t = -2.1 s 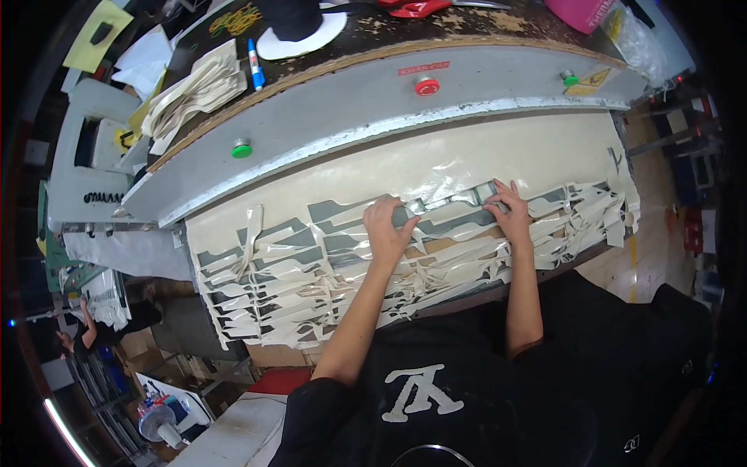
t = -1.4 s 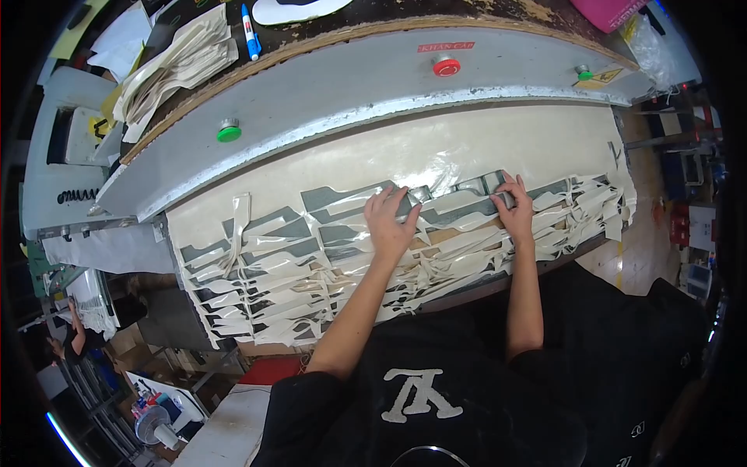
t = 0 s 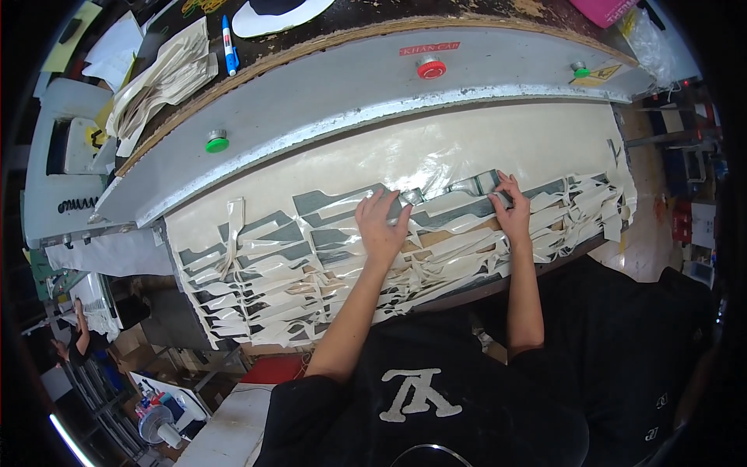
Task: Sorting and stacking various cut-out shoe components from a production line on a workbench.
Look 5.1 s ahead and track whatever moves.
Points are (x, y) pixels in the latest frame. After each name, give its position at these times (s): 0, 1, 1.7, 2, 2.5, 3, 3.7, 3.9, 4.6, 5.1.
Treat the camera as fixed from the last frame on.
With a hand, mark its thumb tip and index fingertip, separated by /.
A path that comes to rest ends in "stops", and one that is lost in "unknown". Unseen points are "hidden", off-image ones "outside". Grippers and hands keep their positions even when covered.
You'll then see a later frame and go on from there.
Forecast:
green metal cutting die: (449, 191) hidden hidden hidden (462, 178) (503, 176) (444, 165) (441, 167) (440, 172) (442, 164)
large cream sheet with cut-outs: (403, 222) (403, 222) (403, 222) (415, 210) (409, 222) stops
sliding cutting press table: (455, 299) (469, 276) (464, 275) (466, 273) (459, 300) stops
left hand: (410, 207)/(398, 193) (227, 193)/(227, 205) (354, 284)/(340, 271) (355, 284)/(340, 271) (466, 199)/(456, 180) (520, 188)/(507, 154) (409, 186)/(389, 163) (405, 191)/(390, 163) (404, 194)/(388, 168) (361, 180)/(327, 162)
right hand: (493, 194)/(498, 189) (410, 286)/(414, 270) (404, 273)/(413, 258) (405, 274)/(414, 257) (507, 206)/(507, 193) (509, 192)/(512, 172) (481, 172)/(481, 153) (481, 171)/(483, 154) (487, 174)/(486, 157) (486, 187)/(494, 166)

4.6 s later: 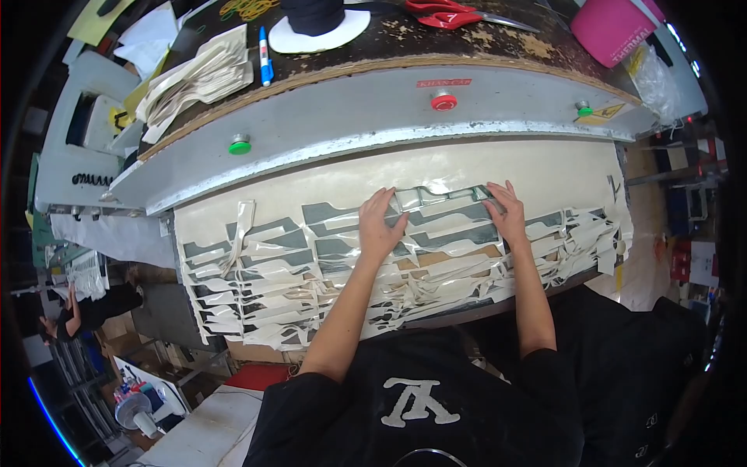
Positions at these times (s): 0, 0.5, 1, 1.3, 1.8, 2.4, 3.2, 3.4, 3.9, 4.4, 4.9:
green metal cutting die: (441, 197) (444, 189) hidden hidden hidden (445, 197) (424, 264) (398, 265) (404, 254) (435, 233) (435, 233)
large cream sheet with cut-outs: (406, 239) (406, 239) (416, 206) (427, 213) (415, 205) (385, 229) stops
sliding cutting press table: (449, 319) (449, 319) (464, 262) (467, 264) (463, 251) (410, 324) (410, 324) (410, 324) (410, 324) (410, 324) hidden
cream cut-out shoe strips: (240, 233) (240, 233) (240, 233) (240, 233) (240, 233) (240, 233) (240, 233) (240, 233) (240, 233) (237, 243) (233, 296)
cream cut-out shoe strips: hidden hidden hidden hidden hidden hidden (388, 263) (319, 282) (221, 248) (247, 239) (236, 295)
left hand: (406, 215)/(392, 189) (366, 197)/(336, 176) (267, 173)/(235, 164) (352, 293)/(340, 273) (354, 290)/(342, 273) (388, 205)/(387, 178) (372, 258)/(380, 249) (271, 277)/(288, 267) (209, 240)/(213, 241) (264, 206)/(251, 204) (252, 304)/(247, 272)
right hand: (486, 202)/(487, 185) (483, 213)/(492, 194) (413, 285)/(418, 260) (417, 288)/(421, 265) (419, 281)/(425, 263) (414, 211)/(405, 184) (426, 276)/(417, 268) (440, 265)/(425, 261) (407, 276)/(405, 265) (348, 288)/(354, 270) (210, 328)/(215, 240)

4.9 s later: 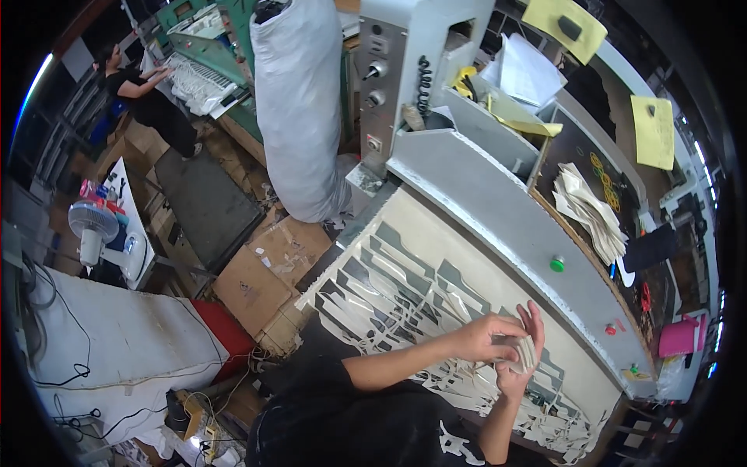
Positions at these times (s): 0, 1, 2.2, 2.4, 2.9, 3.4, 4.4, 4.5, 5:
green metal cutting die: (526, 377) (526, 377) (526, 377) (526, 377) (526, 377) (527, 367) (576, 380) stops
large cream sheet with cut-outs: (455, 321) (455, 321) (455, 321) (455, 321) (476, 359) (513, 365) stops
sliding cutting press table: hidden hidden hidden hidden (485, 412) (499, 426) stops
cream cut-out shoe strips: (523, 354) (633, 211) hidden hidden hidden hidden hidden hidden hidden
cream cut-out shoe strips: (523, 354) (627, 200) hidden hidden hidden hidden hidden hidden hidden
left hand: (512, 363)/(523, 341) (593, 181)/(610, 178) (593, 257)/(614, 207) (518, 367)/(524, 347) (469, 395)/(472, 377) (517, 379)/(526, 362) (570, 379)/(579, 359) (569, 379)/(577, 361) (565, 392)/(567, 374)
right hand: (502, 364)/(541, 313) (638, 217)/(638, 214) (607, 337)/(630, 298) (546, 383)/(550, 377) (506, 416)/(521, 405) (542, 385)/(549, 379) (584, 391)/(593, 384) (584, 394)/(593, 386) (584, 396)/(590, 389)

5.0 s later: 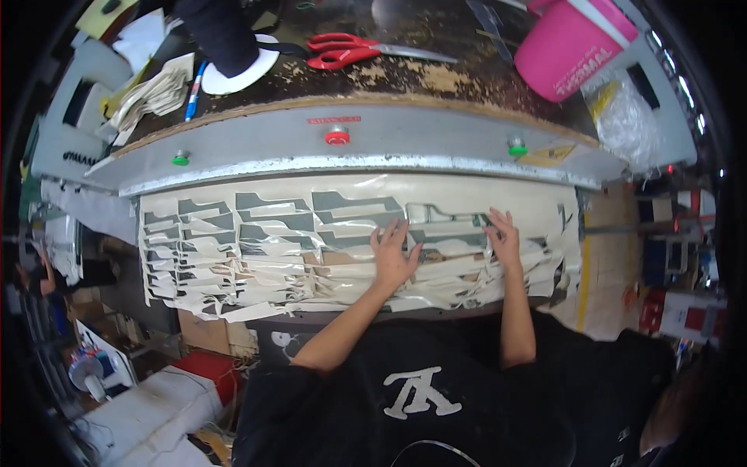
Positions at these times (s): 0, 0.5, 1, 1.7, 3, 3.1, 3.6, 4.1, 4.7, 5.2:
large cream sheet with cut-outs: (362, 243) (362, 243) (362, 243) (371, 240) (380, 210) (380, 217) (374, 249) stops
sliding cutting press table: (391, 315) (391, 315) (391, 315) (401, 304) (421, 258) (422, 270) (412, 324) stops
left hand: (421, 245)/(406, 222) (412, 246)/(400, 224) (411, 247)/(399, 226) (416, 283)/(409, 266) (402, 271)/(401, 255) (404, 283)/(402, 268) (462, 234)/(464, 224) (427, 198)/(403, 193) (409, 215)/(398, 193) (403, 218)/(391, 199)
right hand: (486, 228)/(487, 216) (479, 229)/(482, 217) (478, 230)/(483, 219) (484, 220)/(493, 204) (444, 269)/(452, 253) (443, 282)/(451, 265) (494, 228)/(494, 219) (463, 236)/(473, 211) (471, 223)/(478, 218) (474, 226)/(478, 223)

